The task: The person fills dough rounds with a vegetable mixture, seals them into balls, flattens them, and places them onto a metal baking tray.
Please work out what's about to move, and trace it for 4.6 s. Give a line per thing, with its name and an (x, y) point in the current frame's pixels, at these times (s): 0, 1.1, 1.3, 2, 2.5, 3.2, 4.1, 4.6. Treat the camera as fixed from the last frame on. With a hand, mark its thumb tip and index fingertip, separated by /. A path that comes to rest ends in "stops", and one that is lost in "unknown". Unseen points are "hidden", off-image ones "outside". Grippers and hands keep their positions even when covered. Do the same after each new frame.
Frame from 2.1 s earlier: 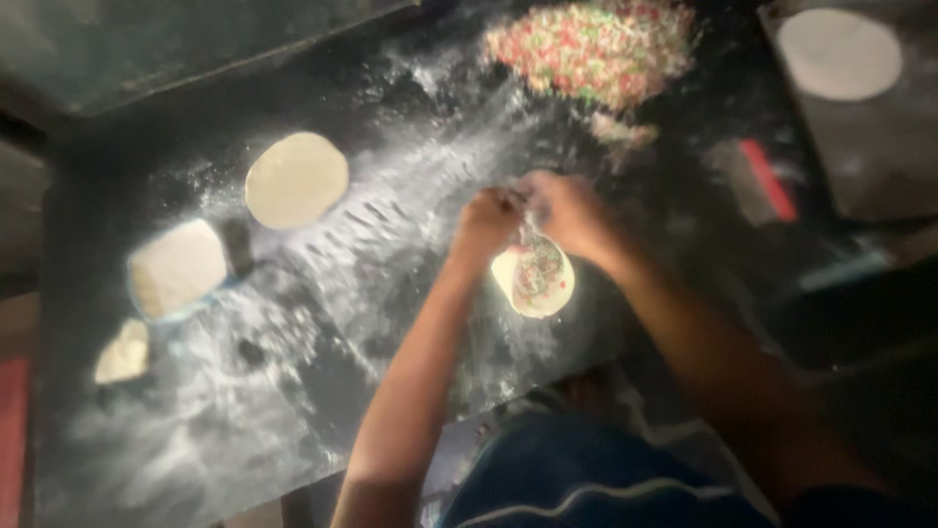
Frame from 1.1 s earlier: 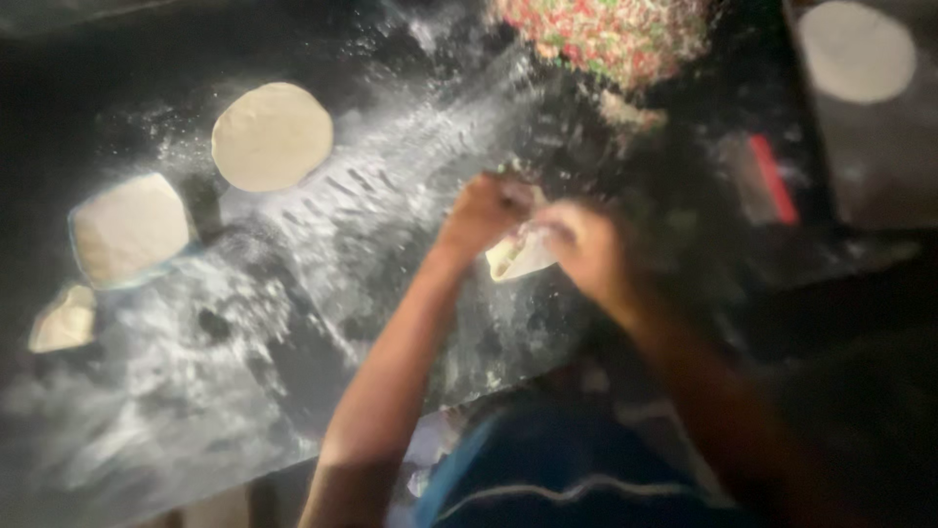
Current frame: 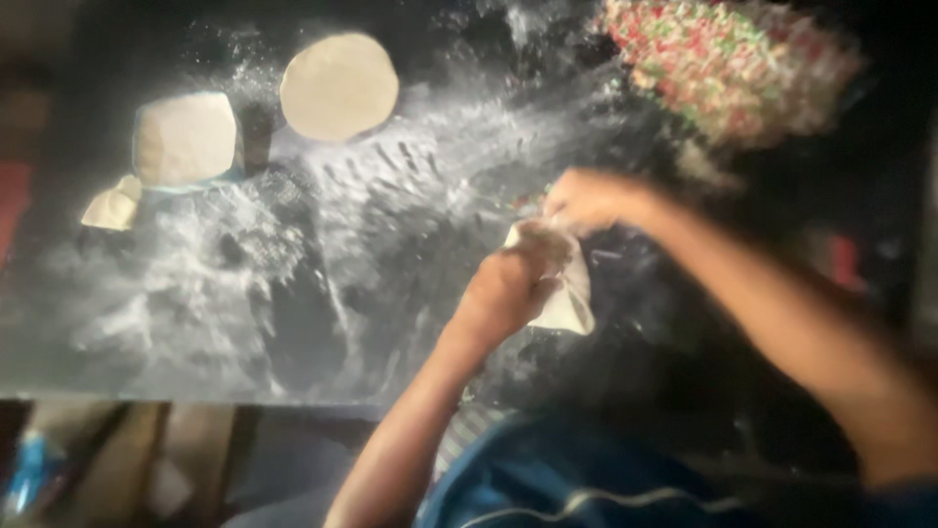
stuffed dough round: (554, 279) (555, 282) (553, 283) (552, 281) (537, 288) (533, 291) (529, 288) (571, 258)
left hand: (559, 281)/(565, 258) (552, 276)/(550, 259) (555, 285)/(555, 271) (538, 292)/(544, 283) (541, 282)/(538, 280) (526, 287)/(531, 272) (525, 255)/(542, 248) (546, 290)/(552, 258)
right hand: (550, 222)/(551, 220) (589, 307)/(588, 285) (576, 287)/(577, 275) (578, 256)/(562, 242) (541, 295)/(535, 262) (537, 284)/(529, 270) (516, 292)/(541, 229) (588, 221)/(586, 223)

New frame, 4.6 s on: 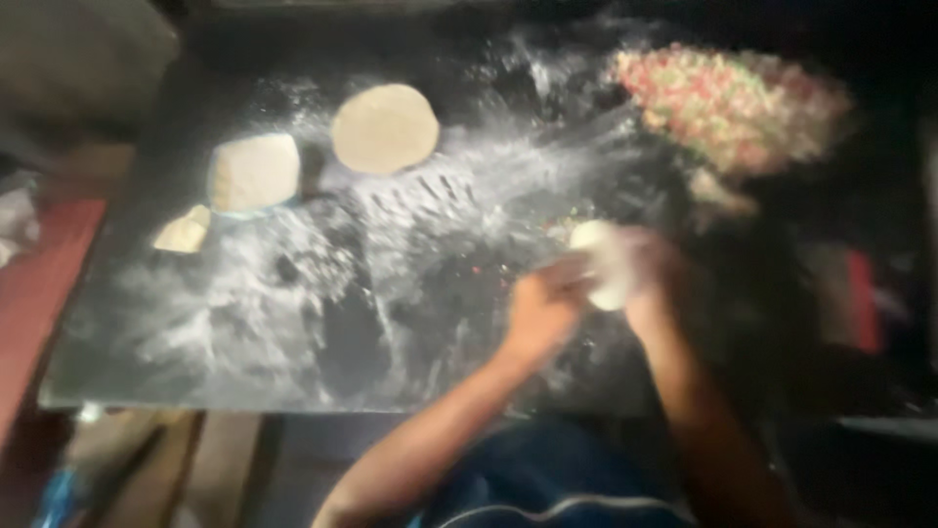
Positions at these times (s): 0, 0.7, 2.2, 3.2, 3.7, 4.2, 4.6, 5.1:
stuffed dough round: (605, 265) (861, 227) (887, 127) (849, 194) (797, 208) (739, 224) (708, 202) (708, 203)
left hand: (587, 290)/(590, 262) (748, 151)/(691, 98) (907, 128)/(887, 48) (925, 220)/(907, 131) (728, 162)/(793, 140) (685, 210)/(740, 169) (643, 207)/(697, 167) (639, 178)/(689, 126)
right hand: (618, 234)/(615, 236) (927, 231)/(896, 190) (913, 110)/(858, 81) (865, 128)/(813, 115) (822, 254)/(854, 120) (764, 193)/(732, 162) (846, 267)/(865, 183) (764, 206)/(793, 111)

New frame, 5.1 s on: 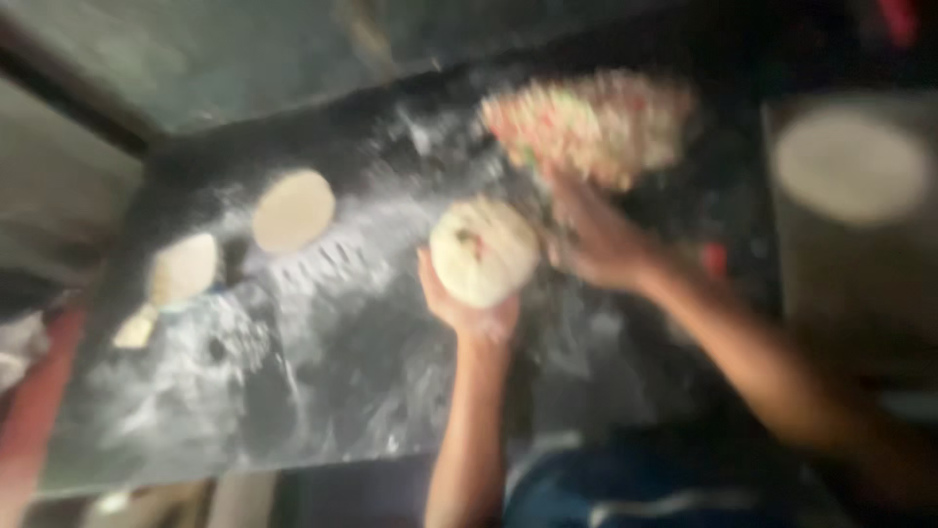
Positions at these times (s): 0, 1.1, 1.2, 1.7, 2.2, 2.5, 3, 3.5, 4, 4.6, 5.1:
stuffed dough round: (484, 252) (525, 237) (506, 236) (519, 267) (485, 262) (490, 258) (489, 252) (499, 264) (498, 264) (454, 278) (403, 318)
left hand: (411, 245)/(449, 194) (478, 226)/(525, 190) (464, 242)/(504, 192) (485, 285)/(475, 224) (452, 274)/(473, 225) (434, 263)/(472, 216) (436, 270)/(473, 223) (441, 271)/(478, 221) (425, 261)/(475, 212) (394, 302)/(421, 225) (347, 332)/(389, 275)
right hand: (536, 245)/(546, 160) (532, 250)/(524, 172) (516, 233)/(502, 184) (529, 213)/(497, 216) (491, 254)/(479, 223) (509, 236)/(476, 211) (520, 238)/(488, 209) (504, 227)/(487, 211) (518, 231)/(503, 231) (487, 255)/(450, 219) (422, 314)/(394, 313)

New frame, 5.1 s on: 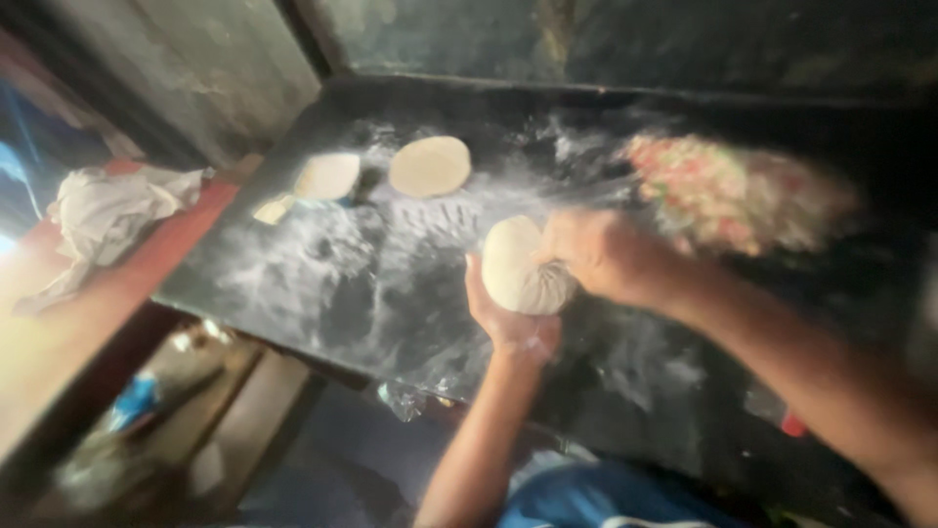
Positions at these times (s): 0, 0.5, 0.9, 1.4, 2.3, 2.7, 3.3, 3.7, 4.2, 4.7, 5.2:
stuffed dough round: (525, 265) (447, 269) (353, 257) (239, 260) (259, 254) (232, 268) (356, 243) (361, 251) (368, 275) (353, 243) (366, 222)
left hand: (471, 259)/(522, 229) (388, 265)/(441, 233) (295, 244)/(342, 224) (168, 256)/(224, 229) (202, 249)/(243, 223) (164, 270)/(220, 234) (298, 219)/(347, 205) (318, 225)/(367, 217) (327, 238)/(372, 236) (310, 200)/(366, 198) (314, 183)/(305, 170)
right hand: (548, 266)/(528, 254) (473, 259)/(458, 253) (374, 228)/(383, 218) (228, 261)/(219, 226) (333, 169)/(323, 164) (349, 178)/(346, 171) (413, 281)/(415, 262) (362, 255)/(348, 241) (395, 271)/(379, 259) (434, 304)/(429, 301) (453, 322)/(466, 301)

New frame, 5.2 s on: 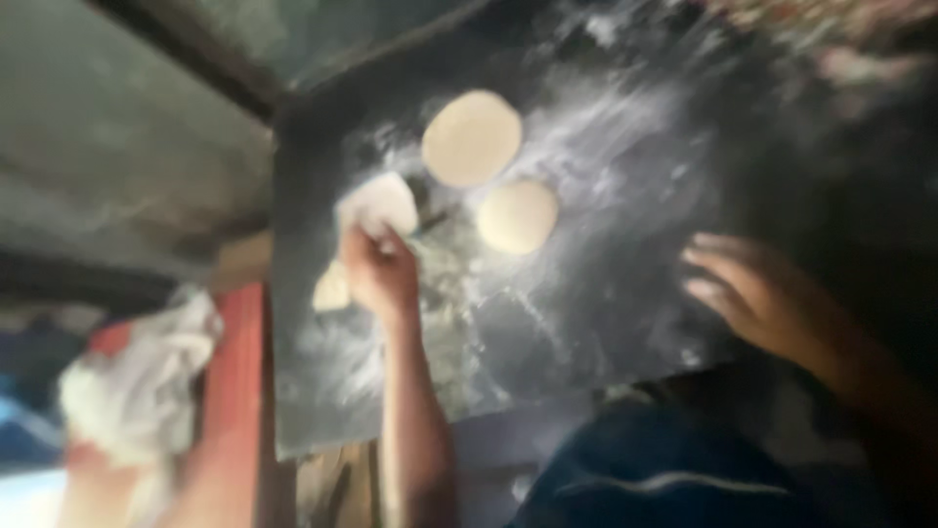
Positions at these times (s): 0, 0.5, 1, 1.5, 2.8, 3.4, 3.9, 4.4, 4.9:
stuffed dough round: (517, 216) (517, 216) (517, 216) (517, 216) (517, 216) (547, 286) (565, 293) (574, 281) (576, 264)
square blue flour container: (378, 210) (291, 209) (364, 323) (356, 320) stops
left hand: (394, 231)/(375, 223) (265, 270)/(276, 284) (328, 360)/(338, 377) (458, 356)/(475, 349) (545, 312)/(584, 302) (507, 335)/(534, 334) (560, 332)/(602, 329) (515, 310)/(503, 278) (504, 276)/(497, 250)
right hand: (694, 286)/(691, 254) (393, 287)/(404, 238) (461, 241)/(446, 207) (526, 225)/(505, 197) (508, 230)/(497, 212) (535, 270)/(514, 225) (523, 256)/(518, 248) (552, 260)/(550, 208) (548, 186)/(566, 125)

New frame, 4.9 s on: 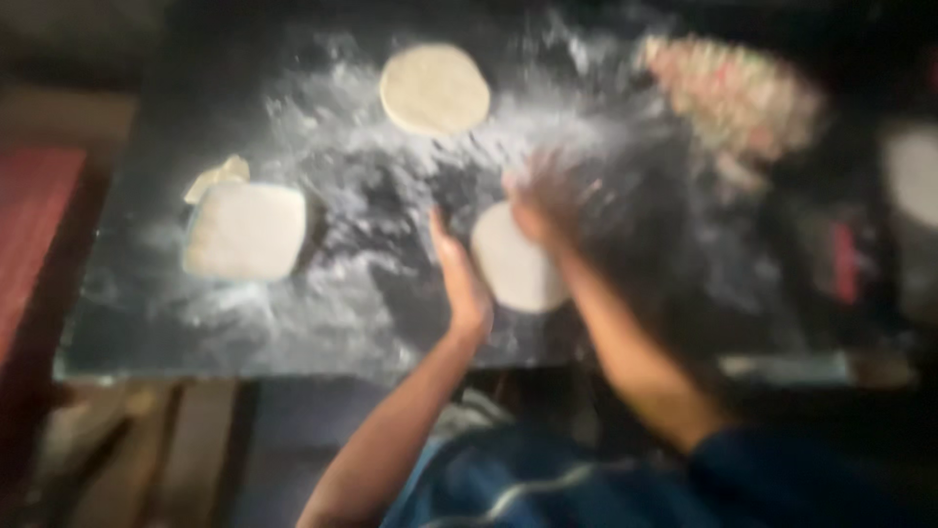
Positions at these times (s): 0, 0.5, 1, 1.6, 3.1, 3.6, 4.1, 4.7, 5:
stuffed dough round: (522, 257) (540, 276) (572, 279) (597, 278) outside outside outside outside outside
left hand: (445, 249)/(436, 224) (445, 252)/(436, 227) (453, 307)/(423, 276) (489, 329)/(435, 295) outside (931, 446)/(911, 370) outside (901, 433)/(862, 384) (815, 481)/(798, 429)
right hand: (509, 179)/(545, 130) (461, 217)/(491, 175) (557, 221)/(556, 225) (496, 297)/(487, 236) outside/(698, 509) outside outside outside outside

